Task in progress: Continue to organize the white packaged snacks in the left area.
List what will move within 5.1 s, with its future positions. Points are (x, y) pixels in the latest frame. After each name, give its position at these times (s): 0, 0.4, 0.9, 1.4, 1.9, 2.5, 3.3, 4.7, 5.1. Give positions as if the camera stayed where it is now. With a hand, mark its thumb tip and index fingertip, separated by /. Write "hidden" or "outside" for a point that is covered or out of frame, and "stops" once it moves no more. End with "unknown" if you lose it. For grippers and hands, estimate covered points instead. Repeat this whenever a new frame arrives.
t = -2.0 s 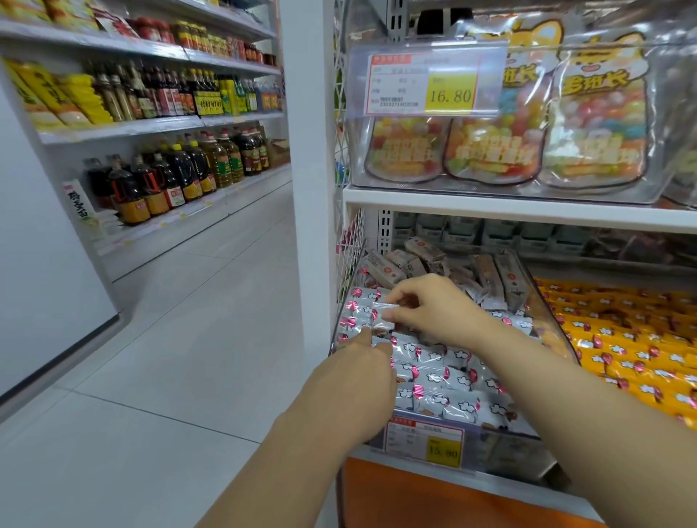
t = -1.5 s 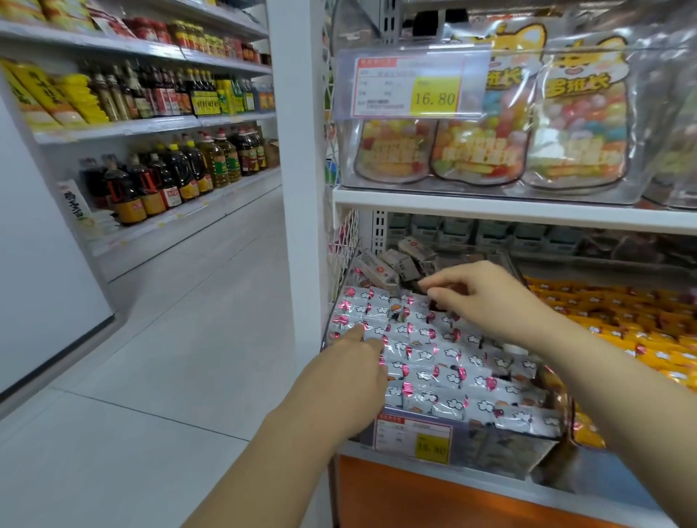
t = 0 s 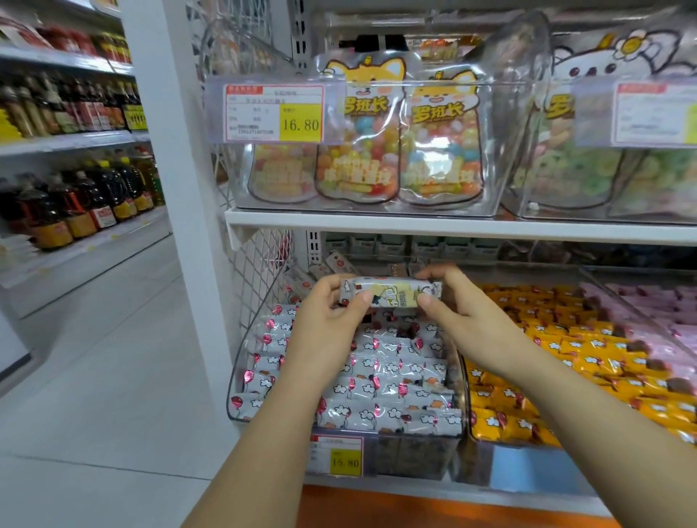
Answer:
white snack packet: (390, 292) (388, 309) (406, 310) (402, 324) hidden hidden hidden hidden hidden
white snack packet: (399, 271) (399, 271) (399, 271) (399, 271) (399, 271) (401, 282) (358, 297) (316, 307) (322, 311)
left hand: (373, 287)/(360, 275) (382, 290)/(369, 270) (415, 297)/(411, 277) (404, 330)/(402, 320) (425, 340)/(425, 335) (402, 322)/(398, 292) (320, 263)/(321, 272) (292, 336)/(289, 280) (289, 338)/(294, 279)
right hand: (416, 292)/(411, 271) (434, 313)/(429, 307) (436, 312)/(429, 307) (435, 312)/(429, 309) (436, 313)/(431, 311) (437, 313)/(431, 309) (410, 318)/(410, 284) (310, 290)/(309, 276) (312, 292)/(313, 279)

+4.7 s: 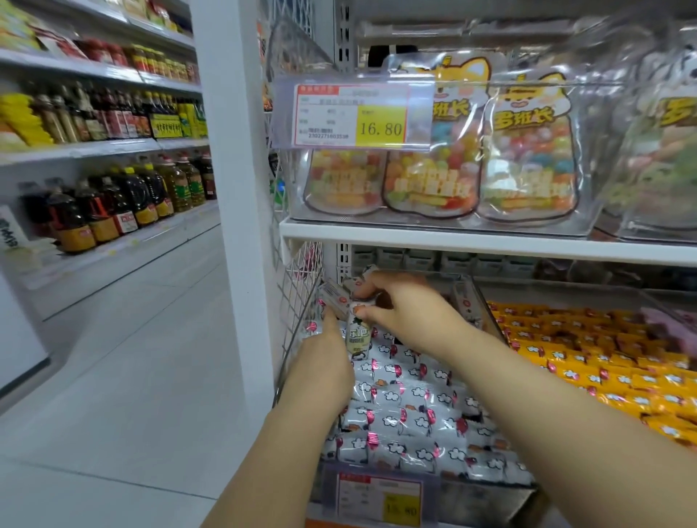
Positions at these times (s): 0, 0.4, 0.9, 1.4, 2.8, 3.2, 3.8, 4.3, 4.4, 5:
white snack packet: (358, 327) (363, 331) (354, 344) hidden hidden hidden hidden hidden hidden hidden
white snack packet: (466, 298) (466, 298) (466, 298) (466, 298) (466, 293) (466, 296) (434, 321) (448, 285) (433, 299) (411, 320)
left hand: (331, 356)/(328, 295) (329, 359)/(334, 295) (331, 358)/(337, 294) (367, 357)/(377, 337) (374, 343)/(379, 335) (376, 342)/(379, 333) (447, 353)/(438, 304) (385, 306)/(385, 282) (382, 321)/(391, 301) (379, 341)/(385, 347)
right hand: (356, 308)/(353, 292) (357, 311)/(356, 296) (356, 351)/(350, 342) (400, 360)/(389, 351) (467, 325)/(448, 314) (470, 316)/(451, 314) (472, 279)/(471, 276) (454, 279)/(467, 256) (440, 289)/(454, 263) (408, 300)/(404, 282)

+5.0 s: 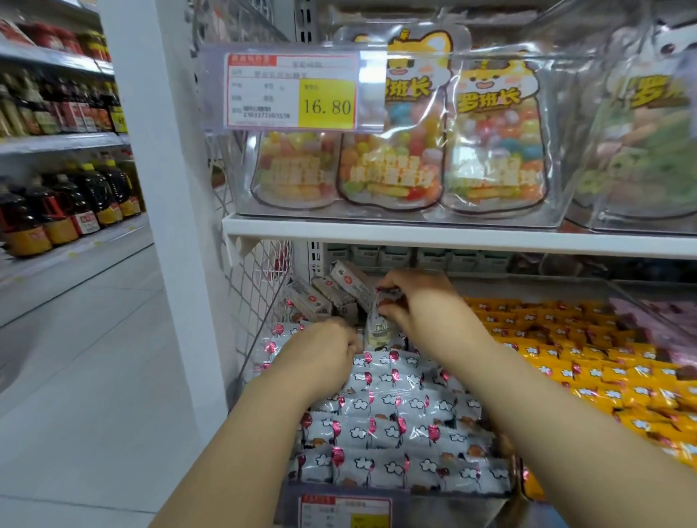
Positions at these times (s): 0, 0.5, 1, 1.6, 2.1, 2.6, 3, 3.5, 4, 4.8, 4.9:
white snack packet: (382, 320) (371, 340) hidden hidden hidden hidden hidden hidden hidden hidden hidden
white snack packet: (353, 283) (353, 283) (353, 283) (353, 283) (353, 283) (353, 283) (374, 296) (395, 304) (421, 323) (411, 304) (419, 299)
left hand: (350, 343)/(356, 349) (347, 341)/(348, 348) (371, 357)/(376, 346) (433, 353)/(419, 322) (456, 353)/(452, 326) (454, 358)/(450, 350) (345, 341)/(384, 299) (383, 317)/(406, 283) (410, 324)/(408, 307) (421, 317)/(413, 283) (429, 309)/(411, 275)
right hand: (377, 300)/(373, 280) (389, 333)/(369, 327) (411, 320)/(393, 317) (463, 336)/(449, 305) (467, 338)/(448, 305) (469, 338)/(452, 305) (470, 333)/(451, 304) (469, 333)/(451, 306) (478, 342)/(469, 315) (476, 357)/(461, 334) (476, 356)/(460, 335)

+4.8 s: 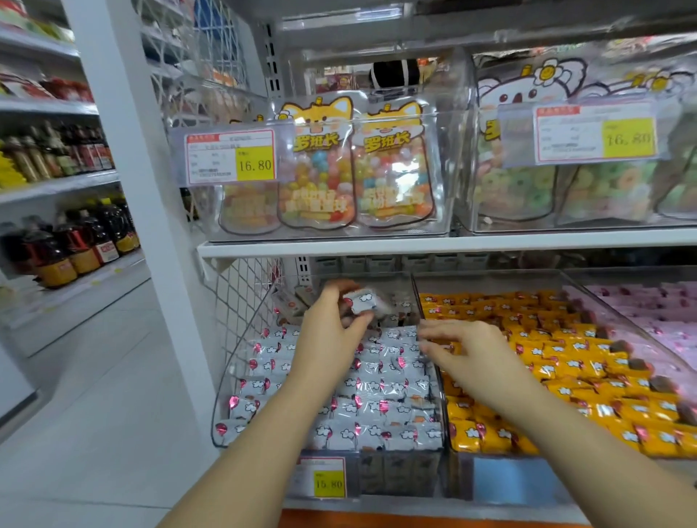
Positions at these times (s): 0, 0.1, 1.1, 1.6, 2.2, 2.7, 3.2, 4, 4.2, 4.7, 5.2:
white snack packet: (368, 303) (379, 298) (383, 298) (399, 306) hidden hidden hidden hidden hidden hidden hidden
white snack packet: (285, 305) (285, 305) (285, 305) (285, 305) (285, 305) (287, 297) (306, 292) (333, 329) (315, 342) (310, 305) (294, 293)
white snack packet: (306, 297) (306, 297) (306, 297) (306, 297) (306, 297) hidden hidden (387, 317) (376, 326) stops
white snack packet: hidden hidden hidden (345, 290) (345, 290) (340, 295) (345, 291) (400, 278) stops
left hand: (372, 312)/(362, 285) (382, 306)/(367, 278) (371, 298)/(357, 277) (399, 316)/(402, 294) (409, 333)/(409, 310) (325, 305)/(326, 287) (338, 302)/(339, 287) (338, 340)/(333, 300) (310, 348)/(298, 306) (203, 325)/(202, 310) (255, 361)/(270, 353)
right hand: (417, 342)/(408, 324) (418, 341)/(408, 325) (416, 336)/(405, 327) (416, 337)/(405, 326) (417, 336)/(405, 327) (415, 333)/(398, 330) (415, 332)/(399, 328) (398, 329)/(385, 313) (342, 338)/(331, 287) (291, 318)/(298, 307) (282, 296)/(294, 290)

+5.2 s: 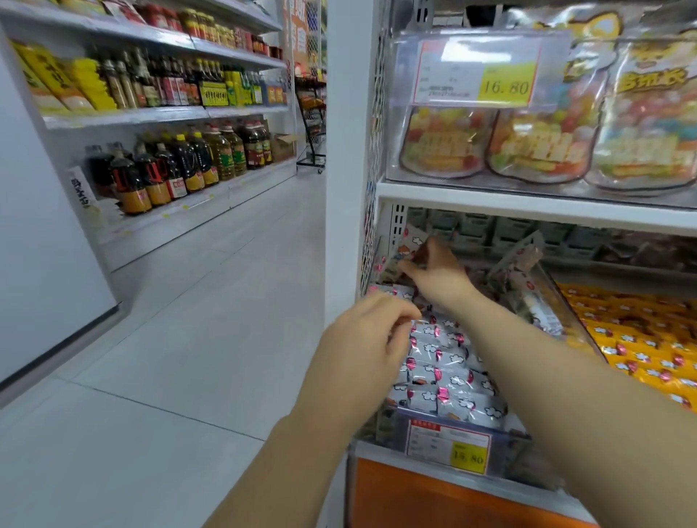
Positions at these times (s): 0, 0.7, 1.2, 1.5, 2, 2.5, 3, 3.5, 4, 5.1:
white snack packet: (401, 255) (388, 275) hidden hidden hidden hidden hidden hidden hidden hidden
white snack packet: (534, 303) (534, 303) (523, 295) (517, 291) (453, 243) (421, 241) (413, 264) hidden hidden hidden
white snack packet: (519, 259) (519, 259) (519, 259) (519, 259) (519, 259) (519, 259) (519, 259) (519, 259) (533, 245) (476, 283)
left hand: (408, 319)/(423, 313) (407, 322)/(426, 317) (419, 327)/(435, 320) (437, 331)/(449, 323) (425, 300)/(417, 282) (421, 295)/(416, 285) (419, 293)/(417, 283) (421, 292)/(416, 284) (447, 286)/(449, 271) (451, 264)/(445, 253)
right hand: (400, 256)/(411, 252) (382, 282)/(385, 287) (487, 287)/(481, 268) (508, 295)/(509, 268) (445, 242)/(455, 221) (419, 236)/(426, 212) (413, 261)/(407, 257) (435, 260)/(418, 250) (535, 283)/(491, 254) (504, 291)/(487, 249)

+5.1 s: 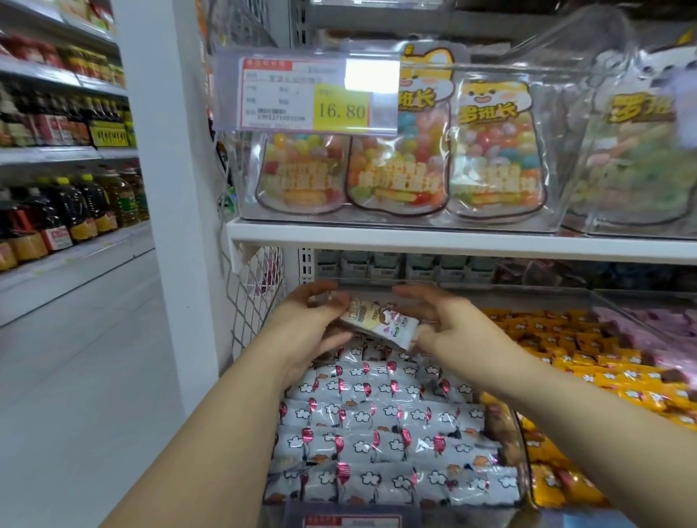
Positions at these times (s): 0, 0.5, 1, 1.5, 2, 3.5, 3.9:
white snack packet: (380, 321) (359, 279) (376, 279) (378, 281) (377, 282) hidden hidden
left hand: (349, 304)/(344, 292) (344, 292)/(343, 270) (338, 294)/(354, 287) (340, 298)/(345, 307) (327, 298)/(335, 303) (385, 313)/(387, 295) (386, 324)/(388, 310)
right hand: (405, 329)/(384, 284) (361, 284)/(365, 264) (380, 265)/(382, 263) (387, 270)/(392, 254) (384, 275)/(386, 246) (433, 303)/(430, 276) (435, 302)/(432, 278)

